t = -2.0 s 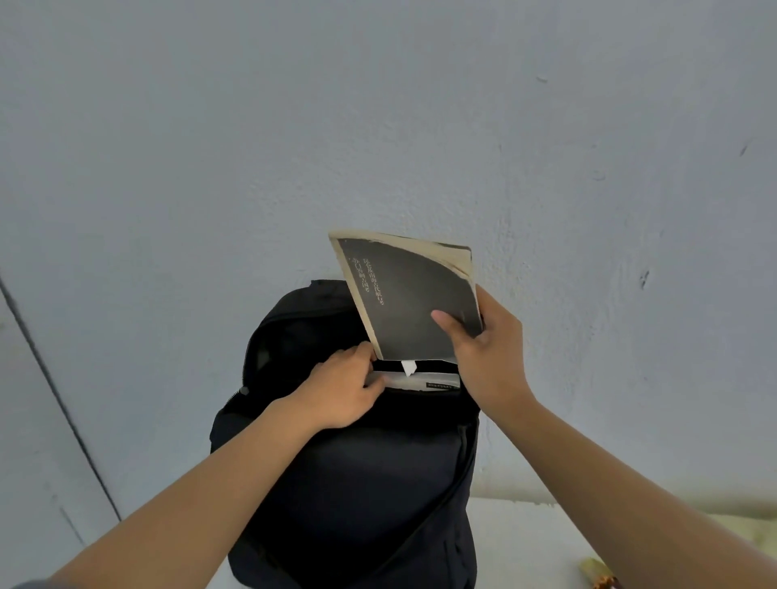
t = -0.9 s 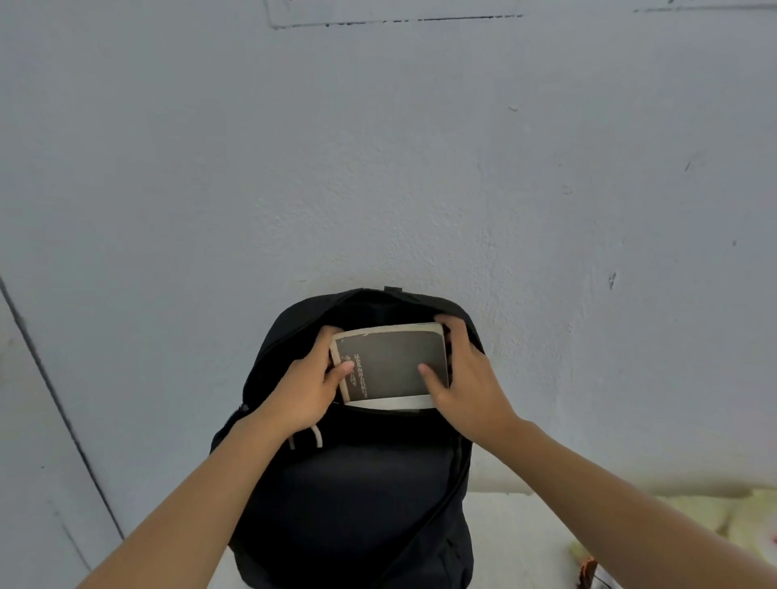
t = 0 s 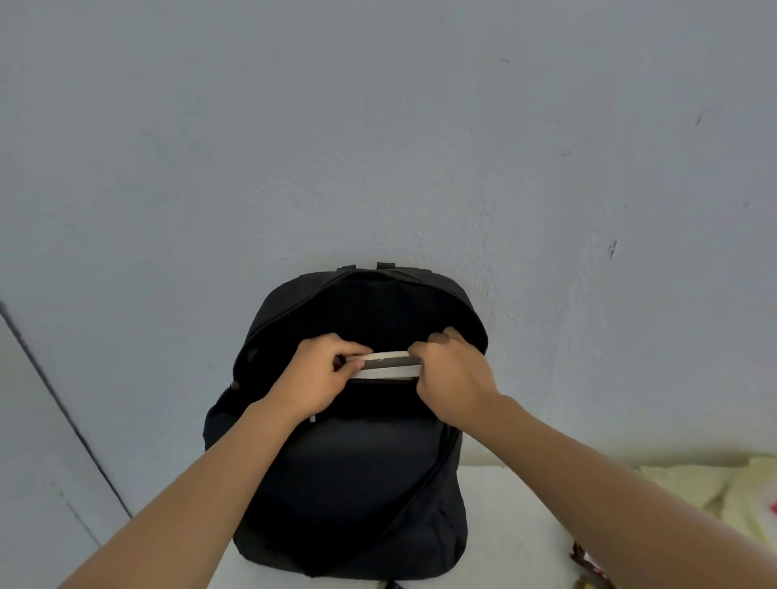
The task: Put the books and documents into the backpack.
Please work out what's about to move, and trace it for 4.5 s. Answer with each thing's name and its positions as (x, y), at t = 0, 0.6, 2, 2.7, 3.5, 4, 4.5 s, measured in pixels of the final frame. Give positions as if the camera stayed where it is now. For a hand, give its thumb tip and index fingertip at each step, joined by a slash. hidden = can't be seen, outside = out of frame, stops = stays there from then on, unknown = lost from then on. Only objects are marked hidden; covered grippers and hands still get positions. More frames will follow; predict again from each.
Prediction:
left hand: (363, 361)/(374, 349) (388, 361)/(365, 386) outside outside outside outside outside
right hand: (428, 368)/(412, 361) (422, 374)/(419, 376) outside outside outside outside outside

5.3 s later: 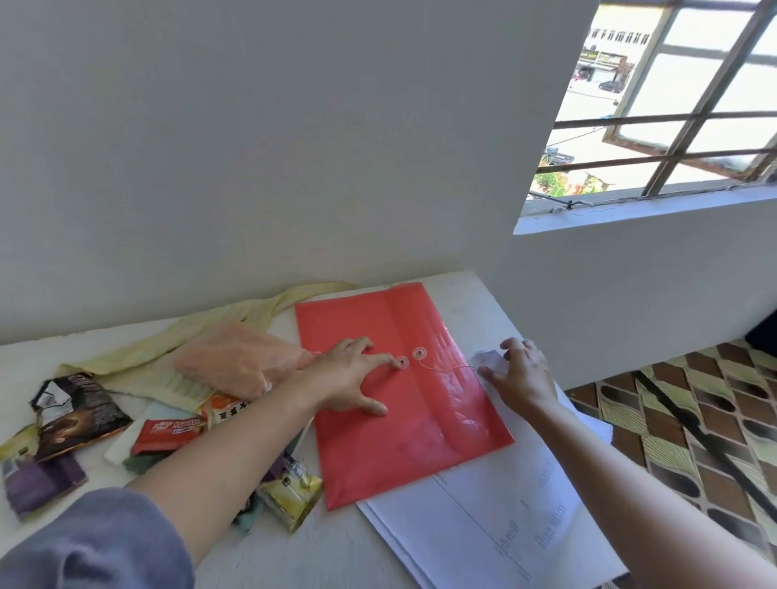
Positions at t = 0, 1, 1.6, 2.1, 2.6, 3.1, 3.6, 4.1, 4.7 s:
red plastic string-tie folder: (398, 391) (404, 391) (374, 407) (363, 382) (363, 382) (363, 382) (363, 382) (414, 417) (324, 150)
stack of printed papers: (492, 498) (520, 495) hidden (473, 205) (454, 228) (368, 274) (288, 283) (282, 316) (153, 148)
left hand: (387, 411)/(398, 360) (385, 418)/(405, 349) (385, 418)/(396, 342) (380, 249)/(405, 269) (363, 278)/(380, 277) (313, 250)/(338, 253) (265, 298)/(277, 285) (253, 311)/(263, 296) (129, 181)/(135, 157)
right hand: (482, 368)/(501, 353) (473, 335)/(467, 318) (442, 300)/(413, 299) (393, 236)/(376, 225) (391, 265)/(396, 230) (410, 297)/(420, 282) (414, 288)/(413, 306) (422, 368)/(463, 342) (426, 180)/(437, 149)

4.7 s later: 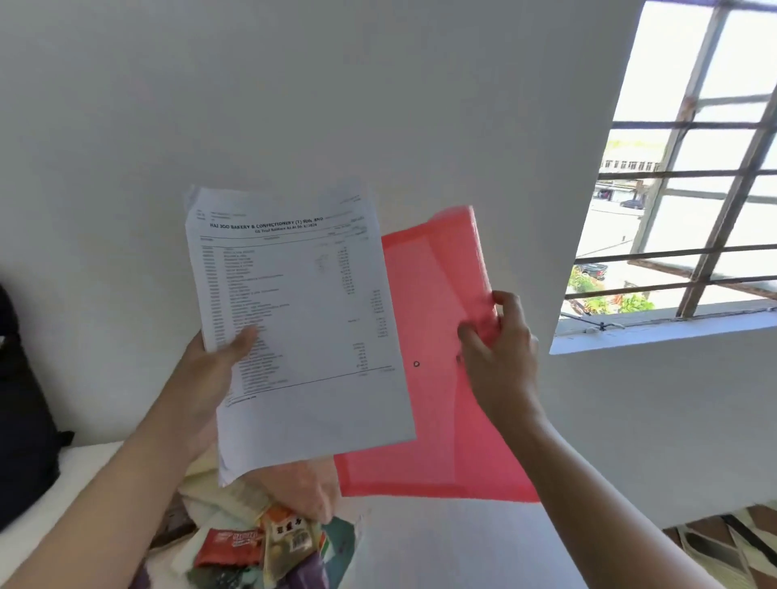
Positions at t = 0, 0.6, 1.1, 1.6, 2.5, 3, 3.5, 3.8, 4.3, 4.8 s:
red plastic string-tie folder: (431, 370) (161, 498) (143, 533) (209, 554) outside outside (208, 567) (142, 546) (130, 542) (113, 544)
stack of printed papers: (303, 328) (145, 482) (186, 479) (222, 463) (301, 447) (328, 446) (351, 413) (348, 379) (338, 383) (318, 435)
left hand: (257, 328)/(261, 309) (94, 469)/(109, 441) (165, 476)/(181, 466) (189, 458)/(206, 449) (264, 449)/(275, 440) (295, 514)/(303, 448) (273, 488)/(274, 470) (258, 441)/(252, 433) (237, 447)/(235, 437) (232, 431)/(227, 418)
right hand: (468, 326)/(476, 304) (248, 415)/(227, 437) (233, 445)/(253, 432) (279, 456)/(296, 430) (361, 446)/(336, 426) (357, 454)/(349, 418) (407, 423)/(382, 395) (396, 411)/(381, 385) (369, 408)/(363, 382) (352, 439)/(333, 413)

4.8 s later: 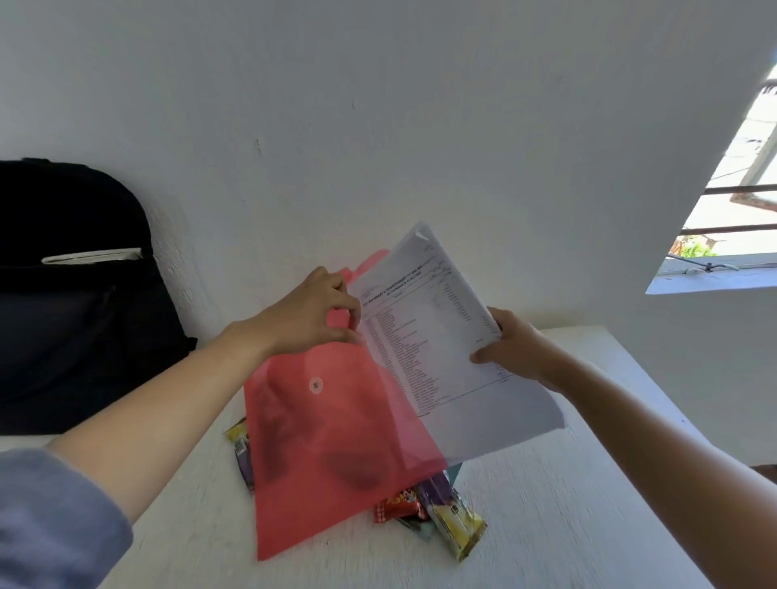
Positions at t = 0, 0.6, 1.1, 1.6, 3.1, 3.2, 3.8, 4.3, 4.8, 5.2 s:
red plastic string-tie folder: (334, 419) (339, 388) (340, 371) (324, 329) (329, 311) (330, 312) (332, 336) (342, 352) (307, 339) (315, 314)
stack of printed papers: (443, 352) (408, 351) (397, 321) (357, 279) (313, 304) (320, 320) (325, 340) (334, 364) (299, 359) (312, 345)
left hand: (370, 342)/(357, 331) (388, 334)/(374, 317) (340, 273)/(328, 261) (310, 213)/(324, 200) (189, 197)/(231, 218) (190, 192)/(234, 216) (243, 277)/(244, 261) (226, 332)/(264, 299) (326, 301)/(300, 294) (313, 262)/(309, 250)
right hand: (476, 358)/(460, 333) (432, 321)/(430, 331) (440, 307)/(441, 317) (418, 249)/(419, 254) (308, 219)/(310, 215) (321, 230)/(316, 229) (359, 247)/(336, 244) (342, 305)/(350, 249) (310, 280)/(302, 253) (364, 237)/(328, 228)

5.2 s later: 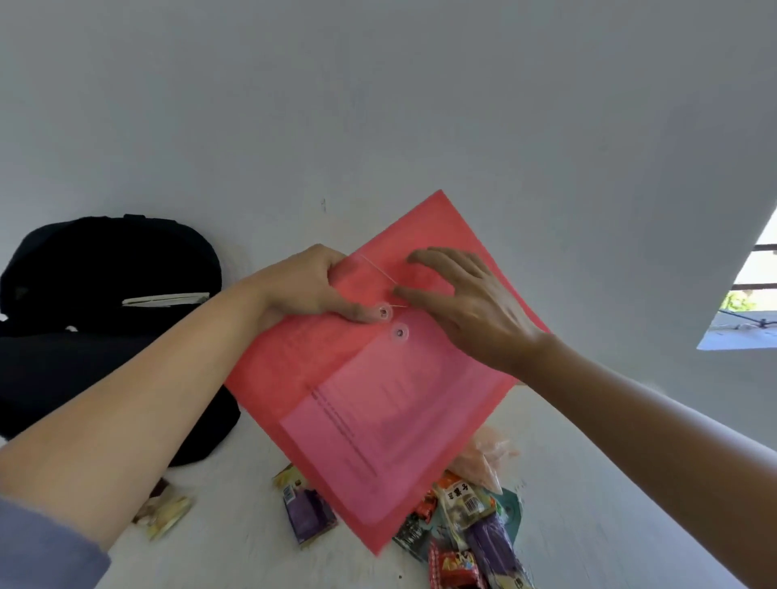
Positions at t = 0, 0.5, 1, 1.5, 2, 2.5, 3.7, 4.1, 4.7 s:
red plastic string-tie folder: (386, 364) (390, 296) (390, 283) (382, 291) (392, 289) (401, 243) (418, 250) (421, 251) (419, 268)
stack of printed papers: (382, 395) (398, 320) (401, 306) (387, 312) (393, 314) (413, 261) (427, 269) (419, 285) (411, 304)
left hand: (391, 316)/(383, 303) (377, 277)/(383, 263) (380, 271)/(382, 249) (377, 277)/(378, 246) (398, 272)/(396, 247) (391, 244)/(387, 217) (399, 247)/(399, 222) (406, 255)/(400, 239) (404, 266)/(408, 245)
right hand: (430, 291)/(399, 282) (424, 282)/(414, 275) (434, 300)/(444, 297) (399, 332)/(416, 319) (385, 294)/(384, 313) (416, 281)/(428, 308) (448, 250)/(456, 273) (416, 259)/(425, 279) (407, 263)/(415, 283)

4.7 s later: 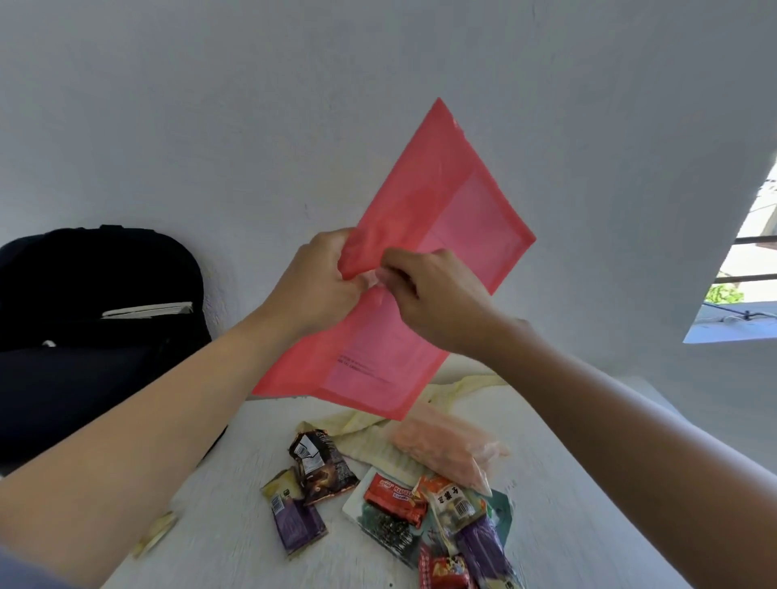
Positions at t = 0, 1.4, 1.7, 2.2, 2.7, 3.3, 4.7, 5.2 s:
red plastic string-tie folder: (398, 273) (392, 259) (400, 265) (391, 319) (403, 396) (358, 317) (30, 158) (74, 174)
stack of printed papers: (391, 310) (405, 286) (411, 292) (392, 348) (399, 415) (352, 335) (15, 158) (61, 172)
left hand: (383, 272)/(386, 251) (372, 240)/(373, 217) (377, 245)/(380, 221) (393, 296)/(396, 275) (418, 364)/(381, 350) (264, 289)/(263, 269) outside (61, 343)/(68, 314)
right hand: (384, 270)/(393, 290) (417, 250)/(435, 274) (423, 268)/(434, 290) (437, 327)/(445, 339) (416, 329)/(419, 305) (415, 268)/(419, 267) (104, 227)/(106, 223) (131, 237)/(137, 230)

